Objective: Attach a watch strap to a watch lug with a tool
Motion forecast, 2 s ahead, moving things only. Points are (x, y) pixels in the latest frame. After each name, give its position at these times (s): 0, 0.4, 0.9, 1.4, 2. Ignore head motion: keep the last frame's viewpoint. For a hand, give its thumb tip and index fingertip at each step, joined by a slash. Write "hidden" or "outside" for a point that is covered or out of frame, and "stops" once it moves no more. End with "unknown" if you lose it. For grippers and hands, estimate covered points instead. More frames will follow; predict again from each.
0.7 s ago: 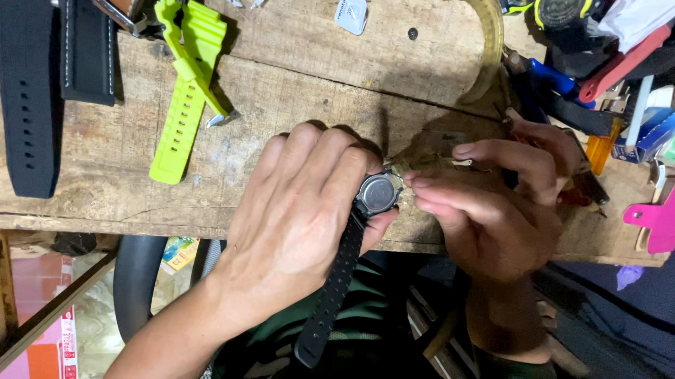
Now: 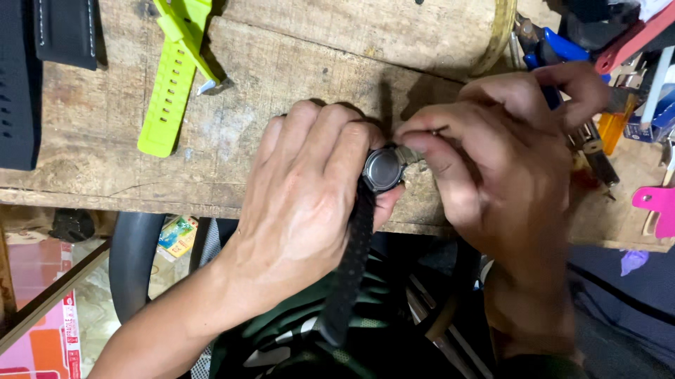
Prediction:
wristwatch with black perforated strap: (382, 169) (384, 169) (386, 171) (392, 168) (405, 168)
thin metal spring bar tool: (439, 132) (450, 142) (463, 156) (476, 169) (502, 167)
left hand: (399, 185)/(368, 154) (398, 182)/(376, 147) (403, 180)/(378, 146) (400, 195)/(401, 130) (420, 180)/(421, 134)
right hand: (415, 122)/(413, 130) (466, 171)/(438, 161) (458, 158)/(434, 154) (451, 153)/(461, 146) (475, 145)/(484, 141)

